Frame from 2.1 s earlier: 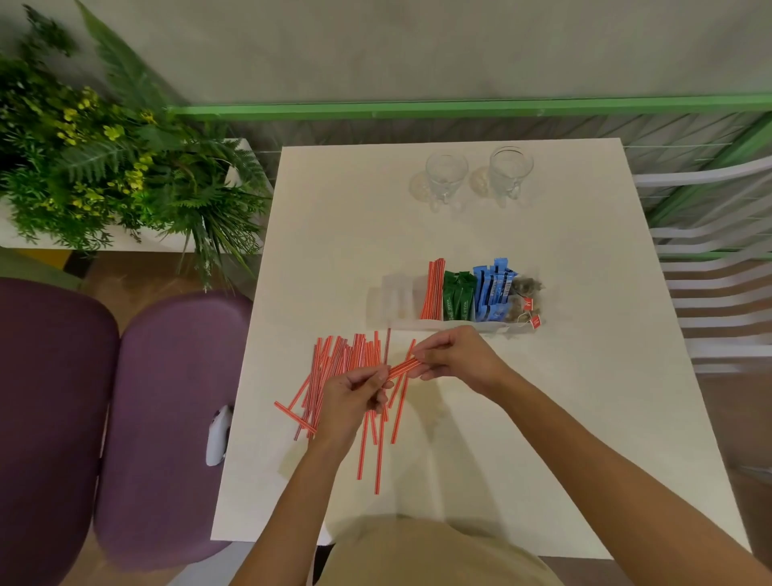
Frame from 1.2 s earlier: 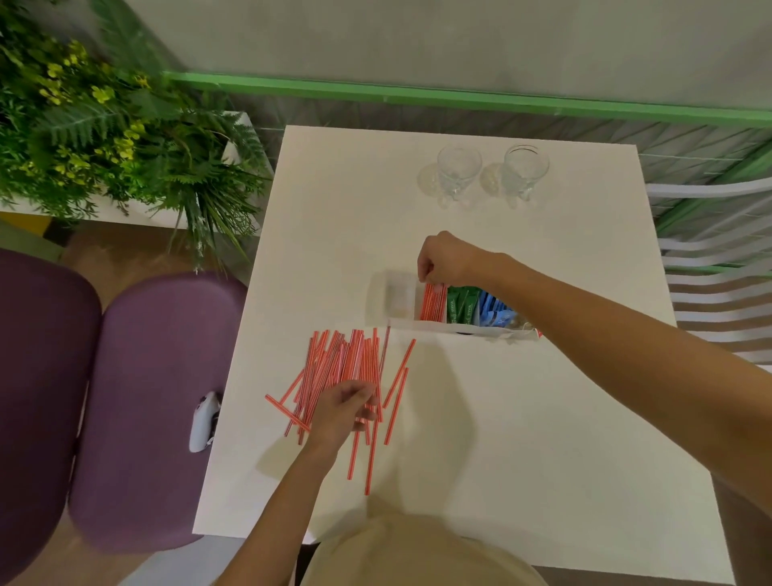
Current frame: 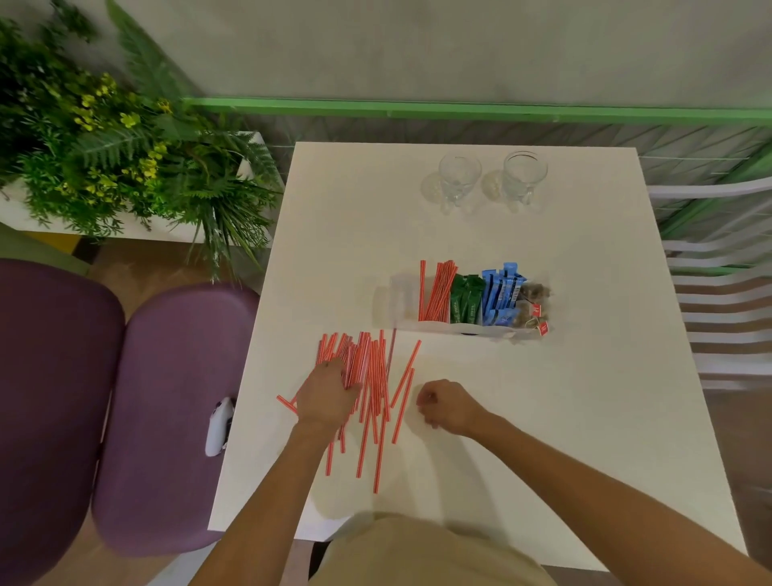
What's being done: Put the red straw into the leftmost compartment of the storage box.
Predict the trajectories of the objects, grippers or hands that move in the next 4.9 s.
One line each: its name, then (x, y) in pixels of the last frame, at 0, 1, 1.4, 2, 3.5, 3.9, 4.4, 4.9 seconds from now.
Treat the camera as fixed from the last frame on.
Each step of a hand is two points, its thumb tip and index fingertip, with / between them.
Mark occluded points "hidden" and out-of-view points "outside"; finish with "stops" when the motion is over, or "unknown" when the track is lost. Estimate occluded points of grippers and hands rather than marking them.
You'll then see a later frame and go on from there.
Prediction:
bunch of red straws: hidden (358, 424) (399, 433) (400, 416) (404, 361) (431, 303) (429, 298) (426, 295)
left hand: (362, 376)/(349, 369) (368, 406)/(368, 407) (401, 437)/(406, 446) (391, 413)/(395, 426) (401, 359)/(401, 358) (385, 352)/(386, 341) (392, 383)/(395, 385) (381, 392)/(388, 392)
right hand: (426, 405)/(422, 409) (417, 392)/(417, 400) (410, 398)/(407, 416) (404, 411)/(399, 412) (419, 355)/(411, 355) (451, 291)/(446, 292) (435, 282)/(432, 288) (426, 261)/(424, 254)

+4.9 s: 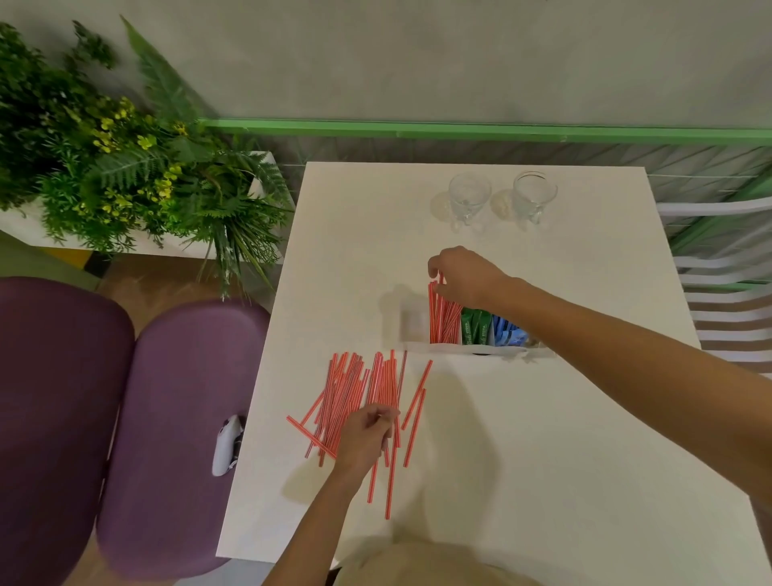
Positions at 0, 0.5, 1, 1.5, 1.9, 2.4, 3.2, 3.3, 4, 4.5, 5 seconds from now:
bunch of red straws: hidden hidden hidden hidden hidden hidden (367, 417) (371, 415) (386, 405) (378, 399) (412, 421)
single red straw: hidden hidden hidden hidden hidden hidden hidden hidden (406, 458) (441, 450) (416, 472)
left hand: (393, 414)/(400, 415) (399, 359)/(389, 329) (417, 338)/(403, 302) (443, 305)/(450, 268) (407, 309)/(413, 289) (391, 397)/(367, 377) (376, 399)/(369, 408) (378, 400)/(372, 404) (388, 396)/(388, 397) (381, 392)/(383, 392) (417, 419)/(418, 422)
right hand: (438, 283)/(436, 275) (516, 259)/(509, 250) (560, 327)/(552, 335) (565, 332)/(577, 321) (577, 312)/(576, 298) (468, 420)/(463, 429) (457, 432)/(452, 438) (452, 431)/(444, 436) (420, 474)/(405, 462) (443, 457)/(436, 457) (424, 432)/(422, 443)

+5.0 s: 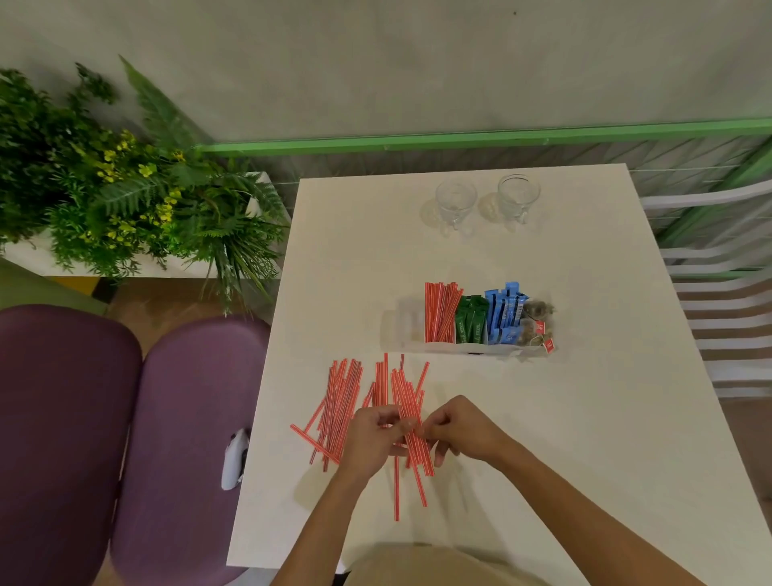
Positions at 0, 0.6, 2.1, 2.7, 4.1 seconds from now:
bunch of red straws: (410, 420) (419, 417) (398, 400) (420, 418) (338, 454)
left hand: (414, 418)/(416, 421) (419, 412)/(422, 411) (388, 381)/(382, 373) (405, 387)/(402, 418) (350, 458)/(349, 450)
right hand: (422, 430)/(421, 441) (417, 429)/(418, 439) (422, 417)/(411, 427) (433, 408)/(445, 427) (359, 460)/(352, 448)

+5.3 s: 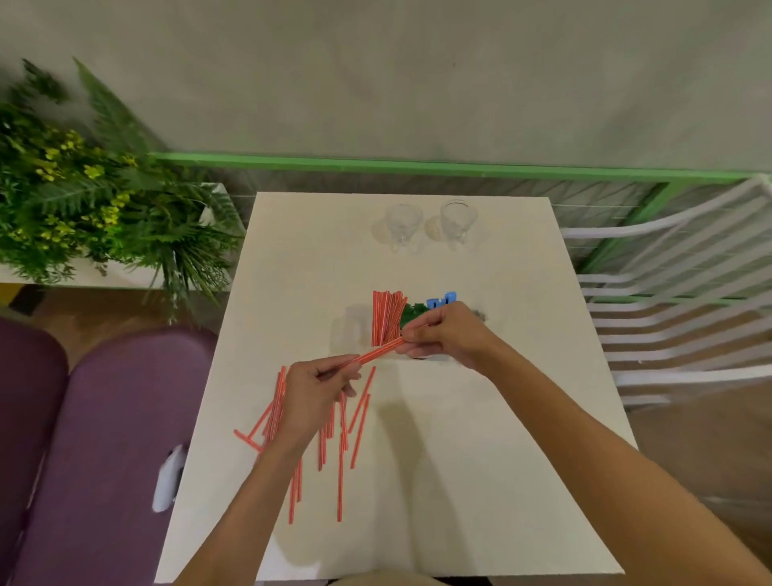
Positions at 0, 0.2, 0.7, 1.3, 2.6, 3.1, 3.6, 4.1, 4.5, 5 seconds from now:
bunch of red straws: (381, 350) (382, 323) hidden hidden hidden hidden hidden hidden hidden hidden
bunch of red straws: hidden hidden hidden hidden (289, 395) (290, 413) (306, 413) (348, 425) (355, 435) (358, 422)
left hand: (354, 366)/(357, 358) (340, 366)/(345, 360) (339, 427)/(347, 422) (316, 419)/(324, 415) (292, 413)/(277, 398) (288, 421)/(287, 413) (310, 413)/(314, 403) (345, 433)/(354, 426) (355, 440)/(358, 445) (364, 422)/(357, 437)
right hand: (405, 337)/(401, 336) (407, 312)/(406, 310) unknown

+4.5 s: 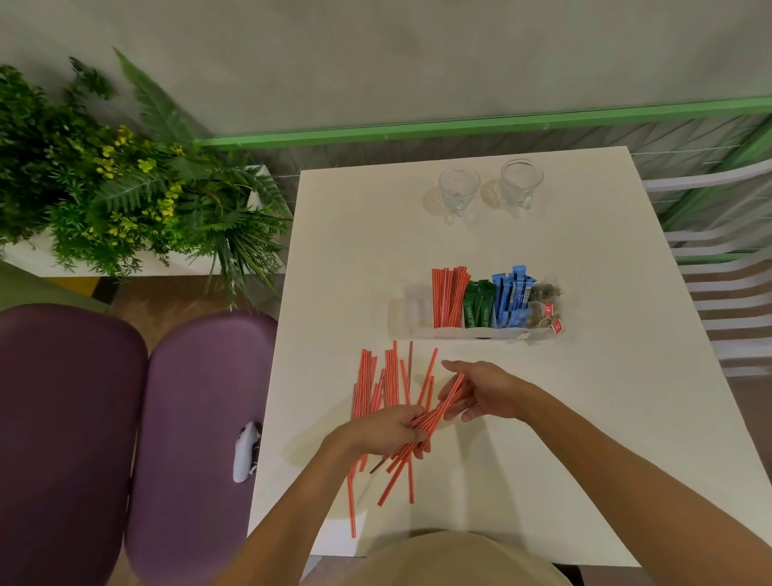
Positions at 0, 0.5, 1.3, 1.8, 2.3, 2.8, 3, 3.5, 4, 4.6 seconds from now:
bunch of red straws: (428, 424) (430, 411) (409, 427) (416, 416) (412, 409) (407, 398) (411, 391) (417, 382) (422, 334) (432, 304)
left hand: (429, 430)/(432, 435) (438, 412)/(430, 426) (434, 431)/(436, 384) (416, 426)/(414, 421) (403, 391)/(404, 390) (409, 372)/(407, 384) (426, 393)/(425, 383) (407, 387)/(410, 378) (406, 353)/(410, 348) (424, 336)/(406, 276)
right hand: (442, 366)/(441, 401) (439, 399)/(435, 407) (433, 421)/(424, 421) (440, 416)/(434, 413) (431, 407)/(425, 404) (419, 397)/(410, 398) (432, 390)/(423, 390) (438, 374)/(432, 372) (444, 316)/(444, 315) (429, 285)/(429, 284)

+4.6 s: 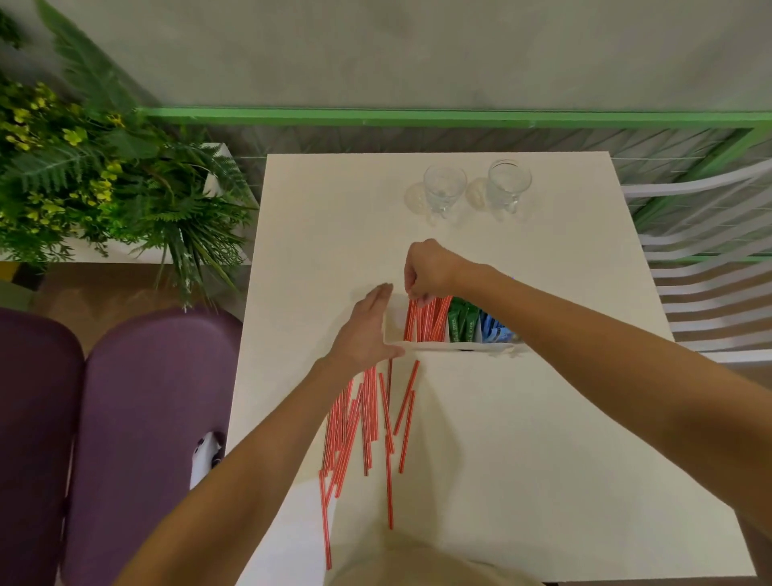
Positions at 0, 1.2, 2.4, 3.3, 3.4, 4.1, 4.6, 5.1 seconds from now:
bunch of red straws: hidden (342, 423) (353, 431) (398, 456) (403, 452) (392, 455) (387, 443) (391, 443)
left hand: (407, 350)/(388, 284) (342, 395)/(335, 369) (356, 422)/(355, 423) (397, 450)/(402, 471) (400, 451)/(402, 472) (405, 459)/(395, 417) (389, 452)/(389, 437) (397, 443)/(405, 434)
right hand: (414, 297)/(414, 296) (445, 297)/(444, 304) (430, 422)/(436, 427) (421, 416)/(411, 437) (422, 423)/(412, 442) (393, 451)/(388, 441) (414, 433)/(410, 426) (407, 438)/(400, 437)

